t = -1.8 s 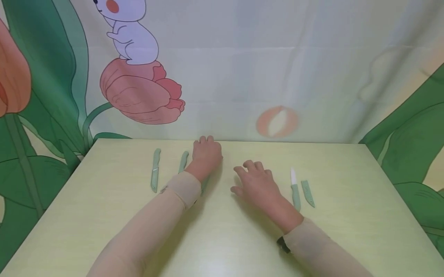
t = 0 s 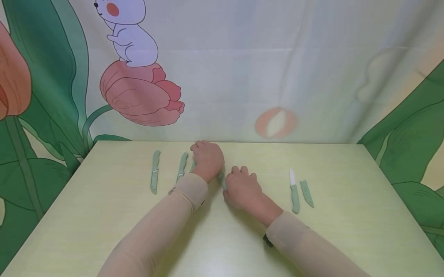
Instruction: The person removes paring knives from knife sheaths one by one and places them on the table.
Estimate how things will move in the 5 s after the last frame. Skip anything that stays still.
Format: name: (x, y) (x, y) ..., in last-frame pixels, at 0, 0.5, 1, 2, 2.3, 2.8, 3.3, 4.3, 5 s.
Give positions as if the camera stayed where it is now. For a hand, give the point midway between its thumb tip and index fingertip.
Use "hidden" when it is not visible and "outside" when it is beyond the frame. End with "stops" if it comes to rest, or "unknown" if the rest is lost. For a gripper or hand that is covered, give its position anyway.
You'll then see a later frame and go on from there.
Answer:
green-handled paring knife: hidden (223, 166) (227, 162) (237, 163) (238, 165) (240, 170) (240, 171) (241, 175) (241, 175)
green knife sheath: (223, 181) (228, 179) (235, 173) (250, 169) (252, 169) (254, 171) (254, 172) stops
left hand: (208, 152) (212, 152) (213, 147) (210, 153) (211, 157) (211, 165) (212, 168) (215, 165) (225, 166)
right hand: (224, 185) (228, 180) (237, 175) (248, 168) (250, 167) (253, 168) (252, 169) (252, 174) (252, 174)

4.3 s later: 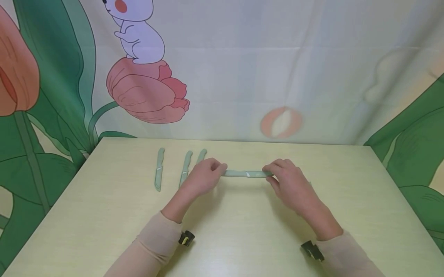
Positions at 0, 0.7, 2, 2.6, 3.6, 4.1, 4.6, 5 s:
green-handled paring knife: (245, 174) (245, 174) (243, 175) (244, 176) (249, 182) stops
green knife sheath: (259, 174) (259, 174) (258, 175) (259, 176) (259, 182) stops
left hand: (219, 163) (230, 165) (231, 173) (231, 174) (235, 179) stops
right hand: (256, 173) (256, 173) (254, 174) (254, 173) (247, 178) stops

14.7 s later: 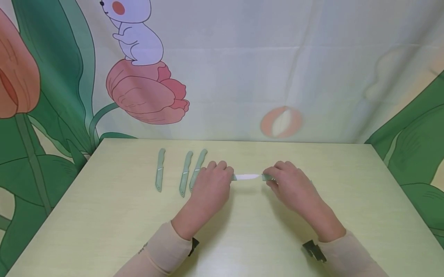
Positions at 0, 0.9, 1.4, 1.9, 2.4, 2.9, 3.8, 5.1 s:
green-handled paring knife: (237, 177) (239, 175) (244, 174) (256, 177) (266, 179) (276, 180) (282, 177) hidden
green knife sheath: (268, 178) (275, 175) (282, 174) (287, 174) (292, 175) (291, 180) (288, 184) hidden
left hand: (221, 175) (224, 174) (230, 175) (242, 178) (252, 176) (259, 178) (265, 182) (266, 182)
right hand: (257, 177) (263, 174) (267, 171) (272, 170) (277, 170) (277, 174) (275, 181) (276, 182)

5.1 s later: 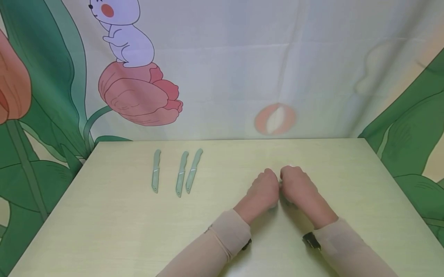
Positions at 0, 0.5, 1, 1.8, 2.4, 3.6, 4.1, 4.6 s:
green paring knife with sheath: (194, 170) (194, 170) (194, 170) (194, 170) hidden hidden hidden (199, 181)
left hand: (262, 179) (257, 178) (249, 175) (231, 174) (206, 166) (196, 150) stops
right hand: (272, 179) (269, 172) (263, 168) (251, 172) (238, 176) (226, 179) (227, 179) (222, 178)

